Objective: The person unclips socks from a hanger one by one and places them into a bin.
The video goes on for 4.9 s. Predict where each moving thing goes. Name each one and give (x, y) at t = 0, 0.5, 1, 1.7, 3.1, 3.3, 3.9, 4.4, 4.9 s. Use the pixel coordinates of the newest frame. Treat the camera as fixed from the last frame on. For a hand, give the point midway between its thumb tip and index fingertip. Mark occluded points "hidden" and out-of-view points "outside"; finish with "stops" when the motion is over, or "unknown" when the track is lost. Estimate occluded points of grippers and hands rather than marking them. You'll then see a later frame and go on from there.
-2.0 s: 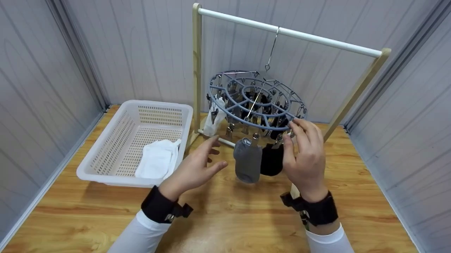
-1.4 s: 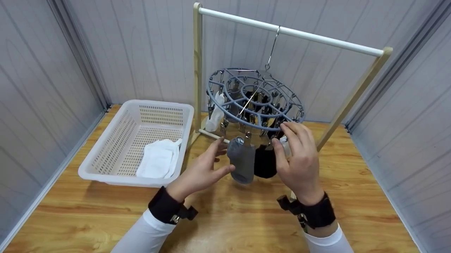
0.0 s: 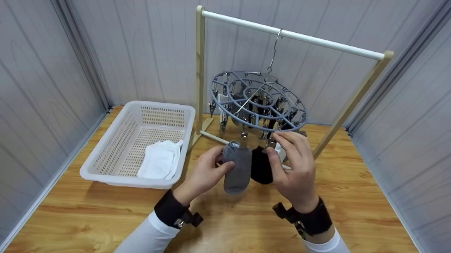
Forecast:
gray sock: (237, 169) (239, 171) (241, 172) (243, 173) (241, 172) (240, 172) (237, 172) (224, 163) (204, 157)
left hand: (230, 156) (234, 158) (236, 160) (237, 161) (236, 160) (236, 160) (233, 161) (220, 151) (203, 143)
right hand: (268, 140) (255, 143) (252, 141) (249, 142) (254, 140) (257, 140) (259, 139) (256, 141) (264, 138)

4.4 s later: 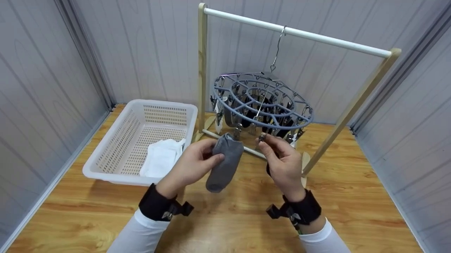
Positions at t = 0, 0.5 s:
gray sock: (225, 163) (205, 157)
left hand: (222, 150) (205, 142)

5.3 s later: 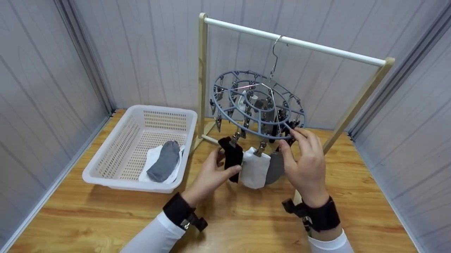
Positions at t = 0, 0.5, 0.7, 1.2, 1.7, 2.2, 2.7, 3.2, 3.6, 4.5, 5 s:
black sock: (233, 160) (229, 168) (232, 172) (241, 178) (244, 183) (246, 184) (249, 185) (246, 185) (246, 185) (232, 180) (223, 177)
left hand: (228, 153) (233, 158) (234, 161) (240, 167) (244, 171) (247, 171) (248, 174) (245, 173) (244, 173) (231, 165) (223, 161)
right hand: (284, 135) (283, 135) (281, 136) (267, 146) (254, 148) (255, 144) (255, 145) (257, 147) stops

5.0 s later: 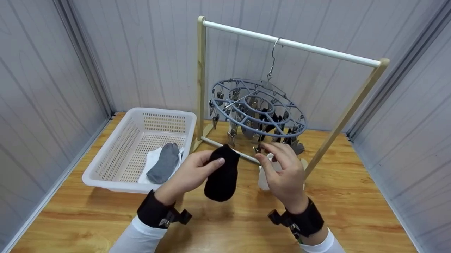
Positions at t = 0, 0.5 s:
black sock: (222, 174) (212, 168)
left hand: (222, 162) (212, 156)
right hand: (257, 149) (282, 140)

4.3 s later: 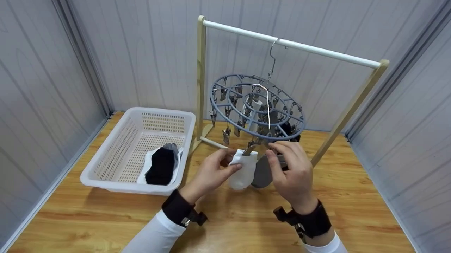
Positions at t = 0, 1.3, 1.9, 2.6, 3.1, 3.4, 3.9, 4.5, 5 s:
white sock: (242, 170) (244, 179) (242, 179) (239, 181) (234, 180) (233, 180) (232, 178) (227, 174) (220, 169)
left hand: (237, 158) (242, 171) (242, 172) (238, 173) (233, 172) (234, 171) (231, 169) (227, 164) (220, 159)
right hand: (267, 147) (252, 149) (253, 151) (255, 150) (255, 150) (253, 149) (259, 150) (283, 137) (282, 135)

